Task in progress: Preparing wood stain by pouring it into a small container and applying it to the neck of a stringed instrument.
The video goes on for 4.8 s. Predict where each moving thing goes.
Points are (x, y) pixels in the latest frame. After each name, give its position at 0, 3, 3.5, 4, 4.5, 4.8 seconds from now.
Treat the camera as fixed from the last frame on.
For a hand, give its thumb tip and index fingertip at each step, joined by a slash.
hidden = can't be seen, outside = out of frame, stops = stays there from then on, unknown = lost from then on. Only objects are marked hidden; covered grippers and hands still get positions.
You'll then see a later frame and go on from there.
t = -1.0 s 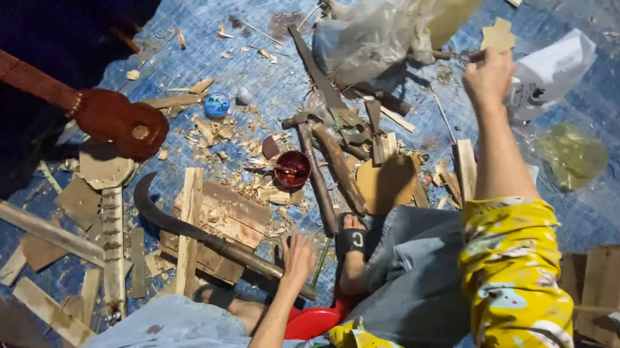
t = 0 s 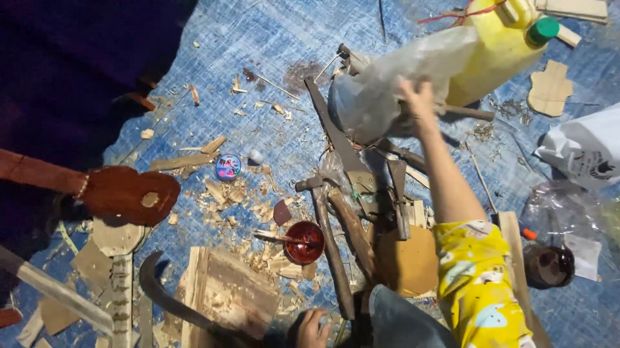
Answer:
yellow plastic jug: (494, 50) hidden hidden (45, 200) hidden hidden
left hand: (327, 327)/(329, 314) outside (354, 310)/(348, 299) (321, 275)/(308, 270) (332, 298)/(331, 291) (342, 306)/(342, 298)
right hand: (400, 81)/(416, 78) (563, 141)/(558, 132) (546, 174)/(556, 175) (578, 196)/(555, 171) (568, 206)/(575, 201) (522, 261)/(515, 241)

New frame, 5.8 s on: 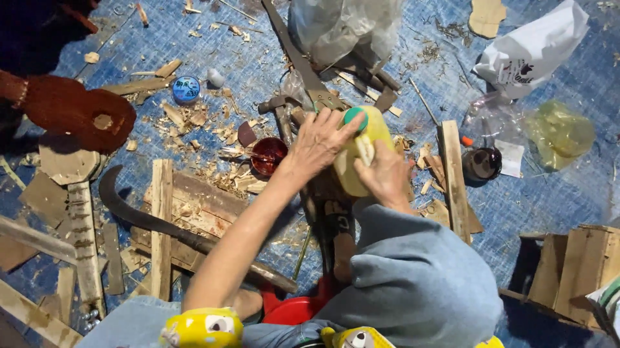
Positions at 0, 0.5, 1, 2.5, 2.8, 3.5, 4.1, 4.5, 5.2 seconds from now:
left hand: (350, 130)/(359, 113) (334, 138)/(341, 112) (348, 128)/(338, 114) (245, 179)/(233, 180) (273, 162)/(258, 161) (271, 148)/(264, 156) (267, 150)/(258, 153) (254, 163)/(244, 161) (233, 149)/(231, 151)
right hand: (362, 160)/(369, 154) (339, 170)/(352, 163) (342, 169)/(353, 162) (348, 165)/(364, 162) (344, 166)/(360, 164) (342, 168)/(360, 166) (335, 167)/(352, 162) (315, 169)/(335, 162) (290, 169)/(308, 159)

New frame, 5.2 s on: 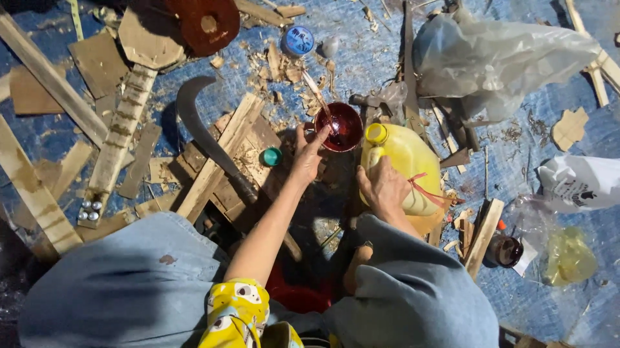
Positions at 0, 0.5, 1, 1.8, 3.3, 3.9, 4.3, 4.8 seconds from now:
left hand: (331, 125)/(316, 123) (320, 123)/(308, 122) (312, 120)/(303, 119) (305, 120)/(296, 121) (298, 124)/(290, 123) stops
right hand: (359, 170)/(380, 170) (347, 164)/(368, 161) (338, 163)/(359, 158) (327, 160)/(346, 156) (319, 161)/(338, 155) stops

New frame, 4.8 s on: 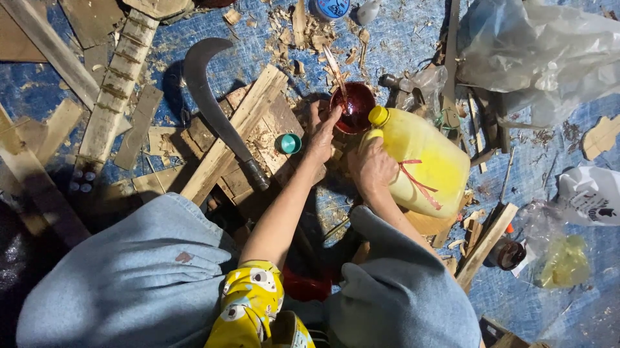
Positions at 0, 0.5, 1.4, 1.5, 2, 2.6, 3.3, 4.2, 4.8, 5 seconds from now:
left hand: (337, 107)/(326, 102) (336, 108)/(325, 104) (334, 111)/(320, 106) (334, 111)/(320, 106) (336, 111)/(319, 106) (336, 109)/(321, 104) (336, 107)/(320, 102) (341, 108)/(325, 103) (370, 101)/(355, 96) (357, 101)/(345, 96)
right hand: (355, 150)/(373, 147) (356, 150)/(371, 147) (359, 146)/(367, 149) (358, 146)/(367, 149) (359, 147)/(367, 148) (351, 150)/(367, 145) (352, 148)/(367, 144) (364, 156)/(382, 154) (423, 188)/(441, 189) (433, 202)/(449, 199)

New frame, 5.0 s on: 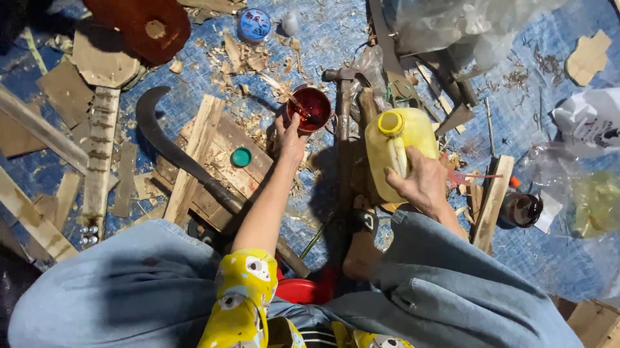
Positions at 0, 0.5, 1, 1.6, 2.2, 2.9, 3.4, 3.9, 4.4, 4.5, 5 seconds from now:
left hand: (296, 109)/(288, 110) (294, 109)/(283, 111) (280, 126)/(268, 119) (372, 130)/(351, 129) (429, 129)/(419, 105) (426, 126)/(412, 103) (412, 129)/(402, 107) (406, 129)/(410, 111) (414, 118)/(397, 106) (415, 121)/(408, 106) (395, 131)/(423, 112)
right hand: (387, 172)/(403, 163) (397, 178)/(411, 168) (403, 175)/(415, 164) (402, 175)/(413, 163) (404, 175)/(415, 164) (397, 173)/(411, 164) (396, 171)/(409, 162) stops

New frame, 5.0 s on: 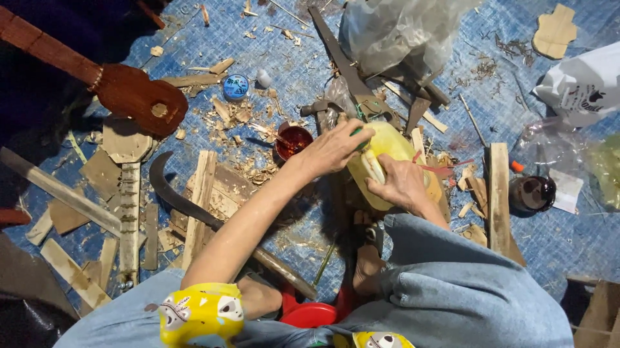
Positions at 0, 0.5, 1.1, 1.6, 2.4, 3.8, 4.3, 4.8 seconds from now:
left hand: (357, 150)/(372, 128) (354, 142)/(365, 130) (365, 152)/(367, 120) (361, 146)/(359, 124) (361, 148)/(361, 129) (357, 144)/(357, 134) stops

